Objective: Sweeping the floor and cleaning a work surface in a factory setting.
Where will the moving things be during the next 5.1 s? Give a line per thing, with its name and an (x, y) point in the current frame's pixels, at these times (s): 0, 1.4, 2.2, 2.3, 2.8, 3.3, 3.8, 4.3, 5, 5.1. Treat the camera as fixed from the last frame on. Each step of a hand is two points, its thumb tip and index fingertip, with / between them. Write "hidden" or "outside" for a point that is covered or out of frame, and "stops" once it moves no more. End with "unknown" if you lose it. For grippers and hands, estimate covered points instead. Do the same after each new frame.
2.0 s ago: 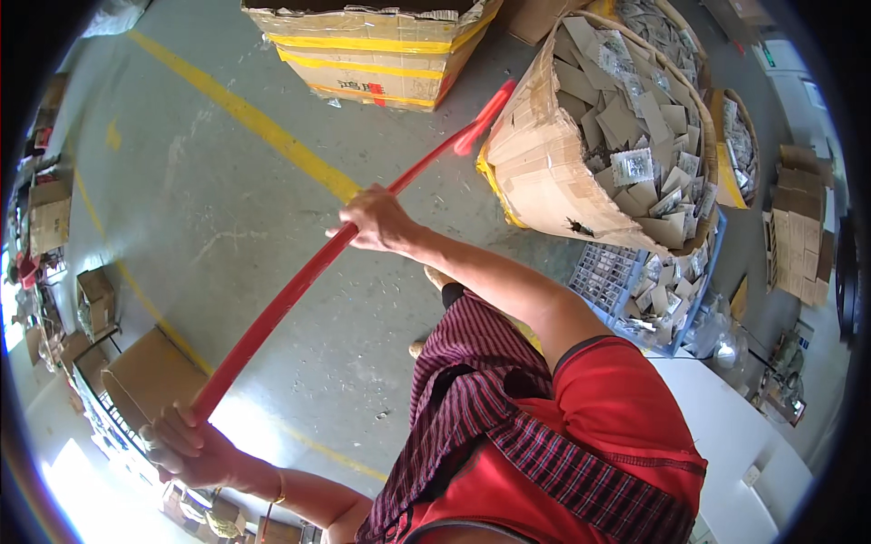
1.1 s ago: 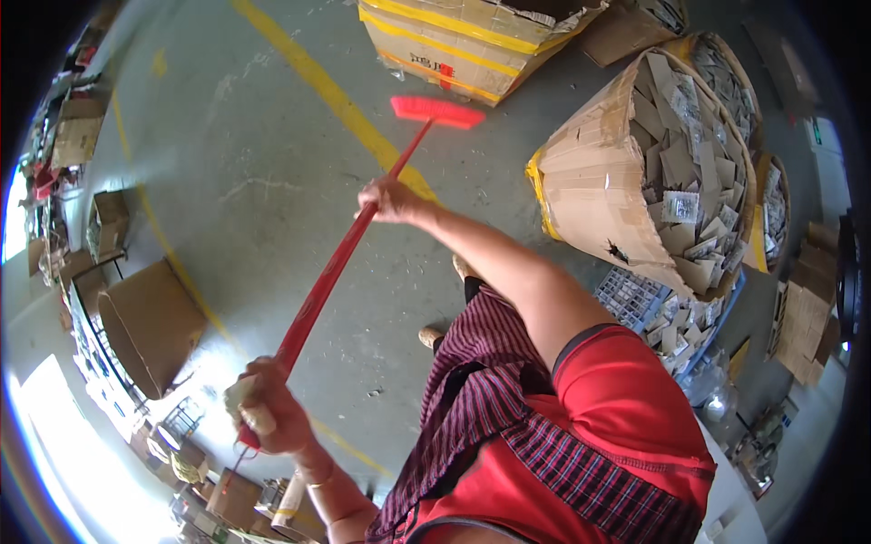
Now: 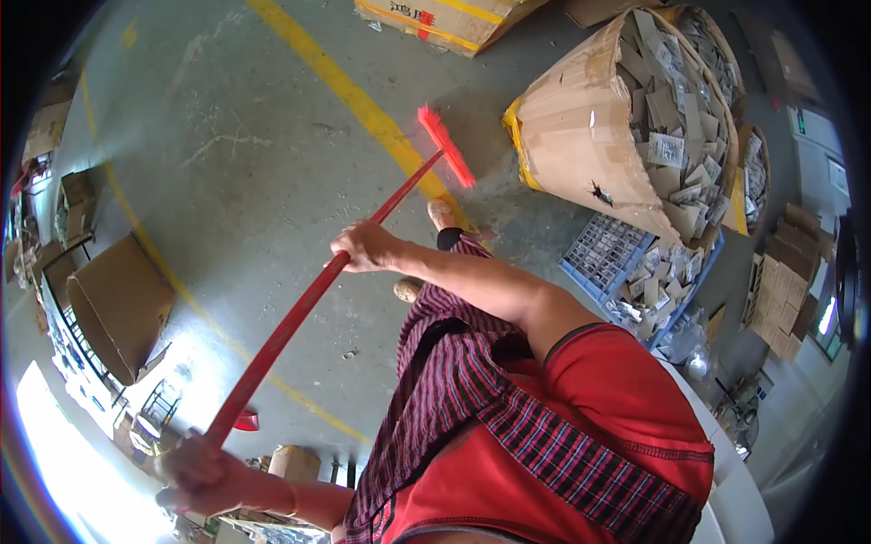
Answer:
red long-handled broom: (351, 249) (322, 414) (214, 76) (244, 17) (179, 105) (201, 126) (117, 197) hidden hidden hidden
left hand: (161, 480)/(198, 472) outside (179, 234)/(179, 221) (217, 62)/(214, 54) (85, 249)/(97, 253) (114, 255)/(132, 251) (42, 402)/(56, 387) unknown
right hand: (338, 263)/(357, 253) (314, 385)/(317, 380) (241, 86)/(238, 74) (268, 28)/(265, 9) (204, 133)/(202, 130) (249, 127)/(253, 121) (157, 230)/(159, 229) outside outside outside

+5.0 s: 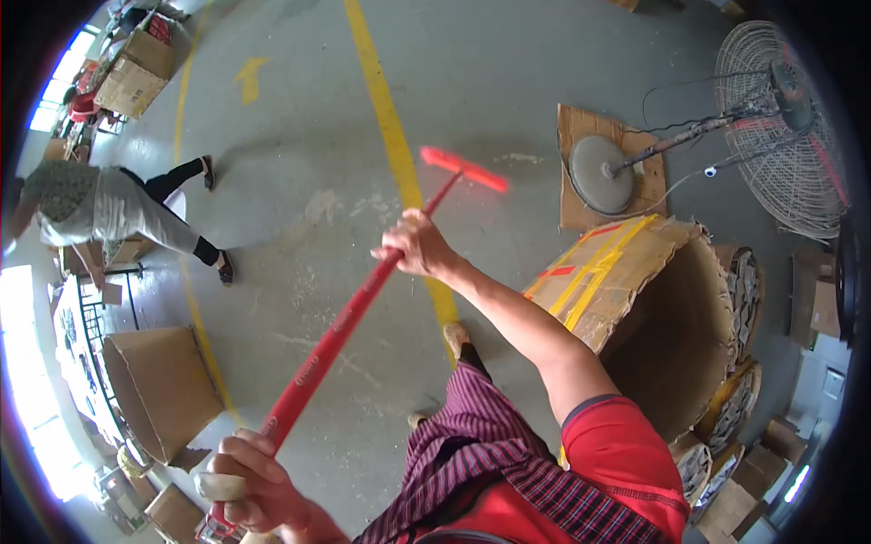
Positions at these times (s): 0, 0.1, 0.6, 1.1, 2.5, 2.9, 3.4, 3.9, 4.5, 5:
red long-handled broom: (395, 256) (387, 227) (336, 364) (463, 347) (445, 57) (306, 30) outside (304, 111) (360, 180) (276, 360)
left hand: (254, 488)/(270, 474) (296, 397)/(302, 381) outside (381, 460)/(389, 460) (410, 67)/(412, 61) (176, 43)/(181, 59) outside (198, 168)/(199, 171) (213, 258)/(218, 235) (154, 538)/(172, 506)
right hand: (382, 254)/(399, 251) (381, 215)/(392, 209) (337, 359)/(342, 356) (478, 303)/(480, 297) (458, 76)/(454, 73) (326, 91)/(317, 83) outside (341, 161)/(321, 139) (411, 175)/(420, 166) (329, 339)/(329, 335)

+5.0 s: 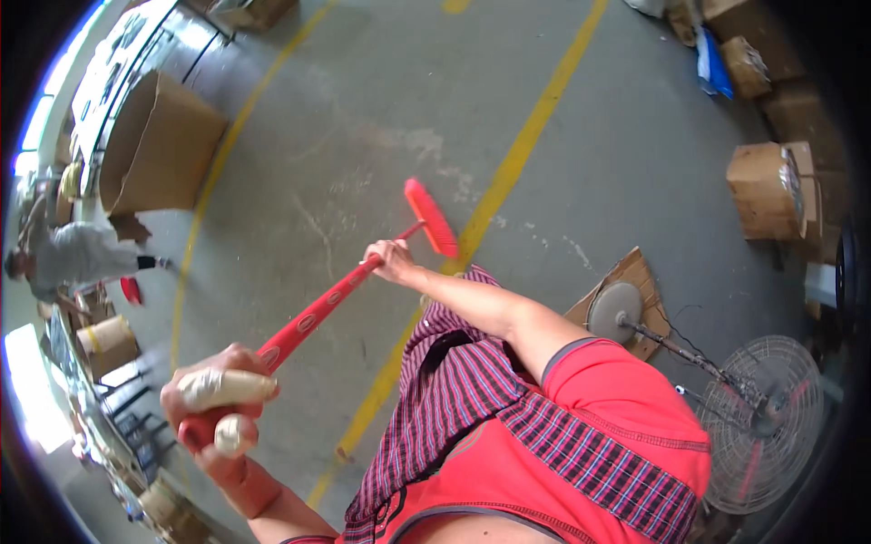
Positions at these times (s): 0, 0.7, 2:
red long-handled broom: (361, 272) (369, 361) (368, 289)
left hand: (259, 437)/(266, 388) (253, 426)/(268, 418) (85, 315)/(114, 317)
right hand: (368, 265)/(370, 262) (416, 327)/(422, 321) (402, 279)/(410, 275)

